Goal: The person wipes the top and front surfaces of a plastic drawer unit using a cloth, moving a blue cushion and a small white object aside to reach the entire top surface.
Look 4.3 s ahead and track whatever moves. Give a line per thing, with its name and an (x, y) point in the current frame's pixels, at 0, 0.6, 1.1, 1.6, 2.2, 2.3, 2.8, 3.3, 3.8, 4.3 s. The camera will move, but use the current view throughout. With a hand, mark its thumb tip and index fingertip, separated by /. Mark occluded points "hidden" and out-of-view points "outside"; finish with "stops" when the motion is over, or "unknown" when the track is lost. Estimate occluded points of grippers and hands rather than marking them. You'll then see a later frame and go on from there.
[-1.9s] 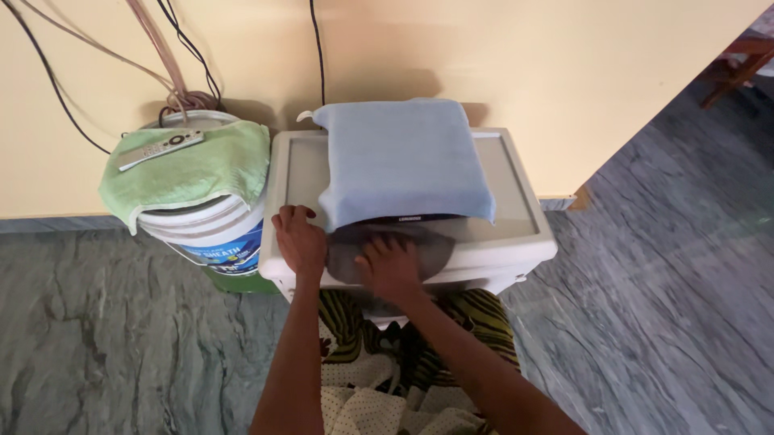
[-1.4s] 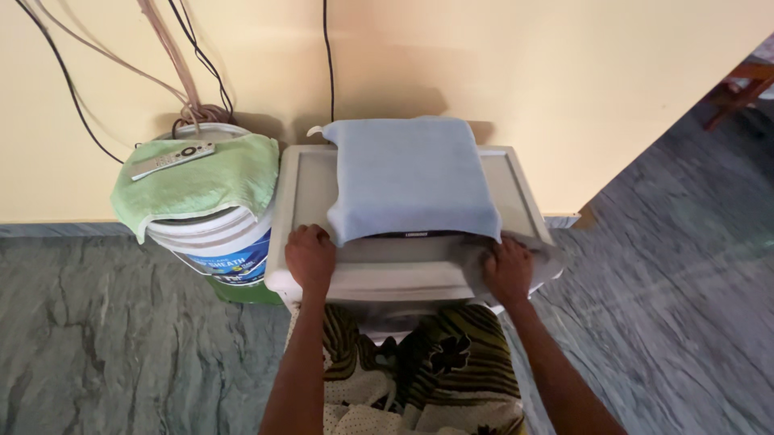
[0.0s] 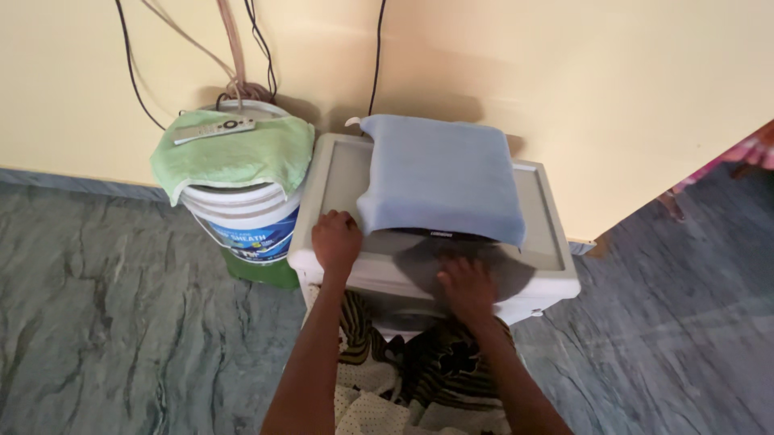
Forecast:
dark grey cleaning cloth: (464, 269) (416, 263) (526, 274) (543, 216) (539, 228) (538, 241) (500, 273) (412, 264) (462, 280) (436, 271)
left hand: (348, 224)/(350, 226) (347, 224)/(348, 224) (352, 223)/(352, 226) (354, 223)/(355, 226) (352, 226)/(352, 228) (351, 227)/(352, 230) (349, 228)/(351, 231) (351, 228)/(353, 230) (335, 234)/(338, 231) (450, 280)/(442, 271)
right hand: (441, 274)/(445, 259) (384, 265)/(397, 259) (499, 267)/(507, 256) (502, 217)/(513, 188) (499, 235)/(506, 205) (500, 244)/(506, 218) (464, 278)/(476, 261) (383, 281)/(386, 256) (459, 277)/(460, 267) (538, 250)/(540, 248)

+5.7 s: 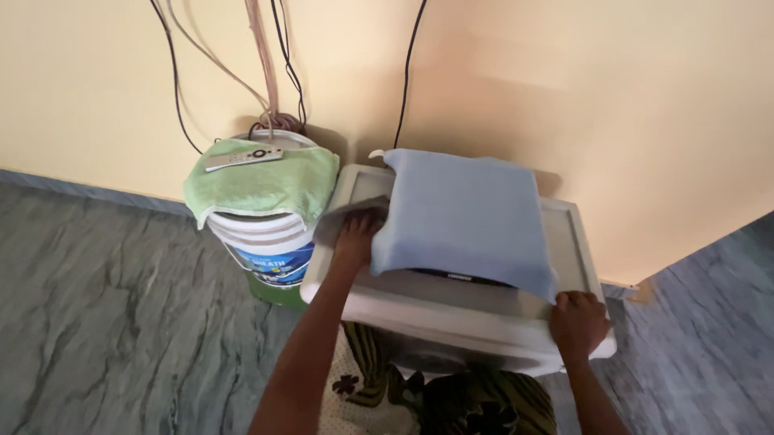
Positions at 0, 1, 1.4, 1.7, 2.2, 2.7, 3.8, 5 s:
dark grey cleaning cloth: (352, 224) (431, 303) (426, 310) (421, 319) (433, 316) (524, 328) (550, 326) (573, 293)
left hand: (369, 250)/(379, 220) (439, 317)/(415, 279) (430, 325)/(418, 288) (399, 331)/(395, 293) (360, 283)/(355, 258) (380, 261)/(377, 247) stops
right hand: (564, 304)/(564, 299) (571, 294)/(571, 292) (544, 302)/(541, 297) (432, 325)/(438, 299) (397, 320)/(403, 294) (498, 320)/(508, 307) (530, 316)/(536, 304) (525, 283)/(538, 252)

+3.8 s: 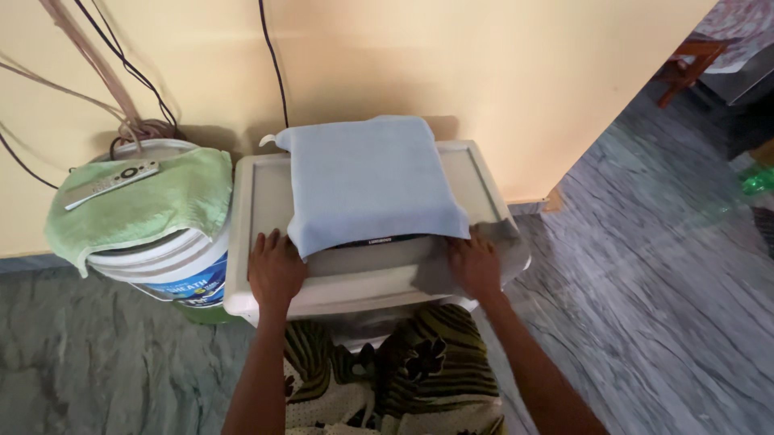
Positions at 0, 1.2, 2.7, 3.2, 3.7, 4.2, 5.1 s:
dark grey cleaning cloth: (473, 257) (487, 222) (453, 268) (368, 282) (294, 269) (267, 196) (260, 248)
left hand: (294, 249)/(285, 233) (295, 248)/(287, 235) (294, 251)/(289, 238) (319, 282)/(312, 272) (307, 272)/(290, 248) (301, 201)/(299, 179) (309, 255)/(293, 231)
right hand: (455, 254)/(458, 242) (446, 225)/(451, 194) (427, 260)/(437, 255) (386, 281)/(385, 271) (466, 235)/(480, 221) (465, 236)/(472, 223) (464, 237)/(472, 229)

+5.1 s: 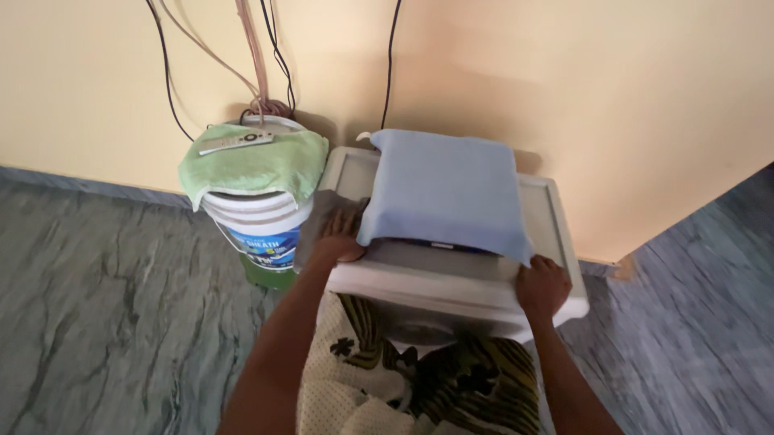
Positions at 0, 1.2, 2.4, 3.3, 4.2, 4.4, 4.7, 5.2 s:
dark grey cleaning cloth: (331, 227) (365, 263) (510, 282) (532, 289) (556, 235) (557, 251) (540, 275) (422, 274)
left hand: (372, 245)/(363, 221) (395, 269)/(374, 247) (369, 245)/(363, 223) (361, 243)/(359, 221) stops
right hand: (524, 267)/(534, 261) (531, 264)/(538, 255) (486, 270)/(493, 265) (506, 278)/(510, 267) (515, 215)/(527, 193) (513, 238)/(519, 217) (509, 278)/(514, 259) (380, 287)/(393, 265)

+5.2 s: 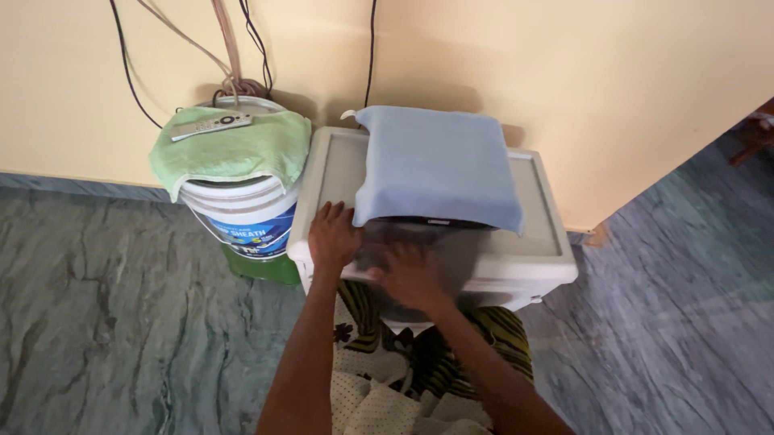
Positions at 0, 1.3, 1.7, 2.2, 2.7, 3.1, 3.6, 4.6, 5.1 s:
dark grey cleaning cloth: (420, 256) (473, 266) (468, 264) (419, 258) (340, 249) (433, 257) (382, 251) (416, 262) (347, 251)
left hand: (357, 226)/(351, 209) (356, 226)/(354, 212) (356, 226)/(353, 213) (430, 276)/(427, 256) (362, 246)/(342, 232) (465, 264)/(457, 252) (410, 250)/(397, 241) (452, 279)/(438, 255) (377, 256)/(358, 237)
right hand: (378, 271)/(389, 249) (455, 263)/(469, 259) (453, 256)/(466, 257) (497, 251)/(495, 247) (519, 246)/(524, 245) (493, 252)/(496, 241) stops

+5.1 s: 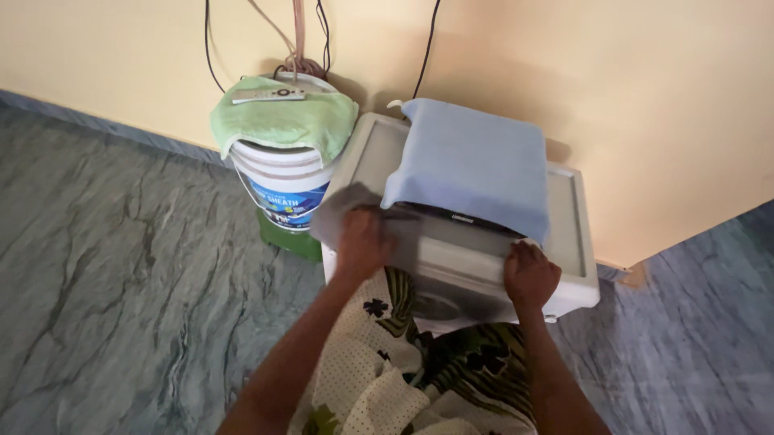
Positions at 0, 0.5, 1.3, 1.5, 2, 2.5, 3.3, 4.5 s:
dark grey cleaning cloth: (364, 228) (357, 185) (358, 184) (351, 200) (442, 249) (371, 229) (456, 250) (467, 256)
left hand: (392, 238)/(377, 217) (378, 196)/(377, 176) (377, 219)/(387, 177) (387, 220)/(384, 193) (466, 274)/(476, 251) (398, 237)/(388, 216) (375, 221)/(377, 215) (389, 210)/(382, 184)
right hand: (514, 253)/(514, 244) (513, 253)/(514, 242) (513, 257)/(516, 247) (515, 260)/(515, 251) (514, 251)/(516, 241) (512, 251)/(513, 242) (459, 251)/(456, 240) (442, 251)/(452, 249)

